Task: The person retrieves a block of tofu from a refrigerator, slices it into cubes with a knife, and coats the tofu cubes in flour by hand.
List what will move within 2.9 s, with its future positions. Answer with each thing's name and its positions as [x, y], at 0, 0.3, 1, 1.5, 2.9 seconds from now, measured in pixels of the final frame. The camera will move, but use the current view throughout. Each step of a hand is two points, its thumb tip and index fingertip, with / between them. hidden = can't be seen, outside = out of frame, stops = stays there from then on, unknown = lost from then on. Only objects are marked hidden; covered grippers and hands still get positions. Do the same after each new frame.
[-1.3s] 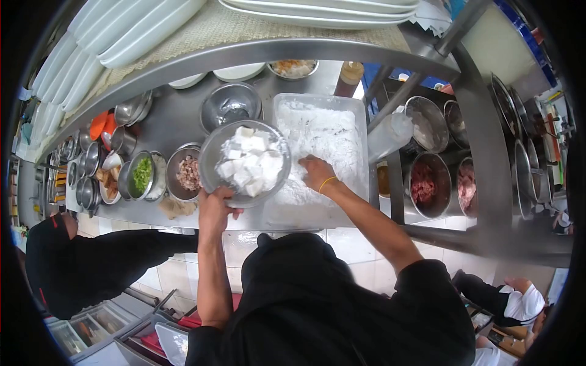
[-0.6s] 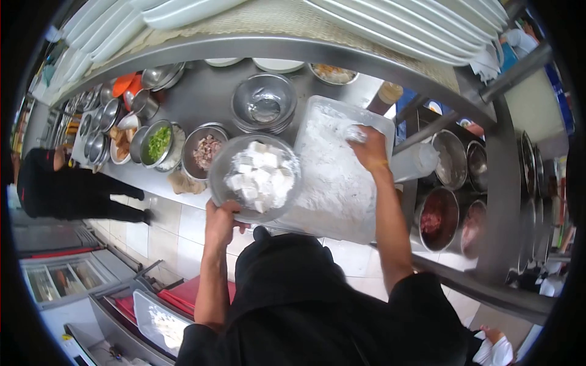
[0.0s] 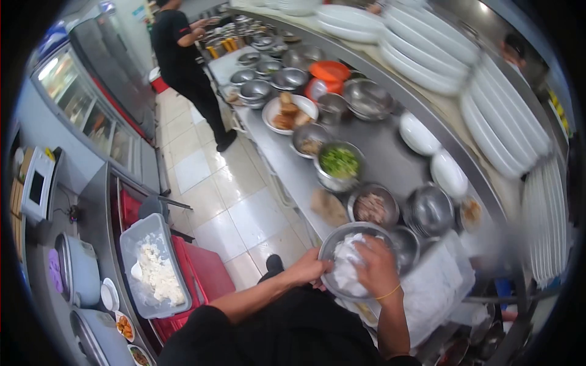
steel bowl of floured tofu cubes: [357, 261] [259, 202] [164, 141] [166, 101] [206, 28]
left hand: [330, 264]/[336, 260] [238, 212]/[244, 207] [155, 148]/[157, 149] [157, 105]/[160, 107] [201, 31]/[203, 32]
right hand: [356, 259]/[355, 242] [246, 201]/[240, 185] [155, 131]/[149, 126] [155, 93]/[156, 90] [200, 27]/[202, 26]

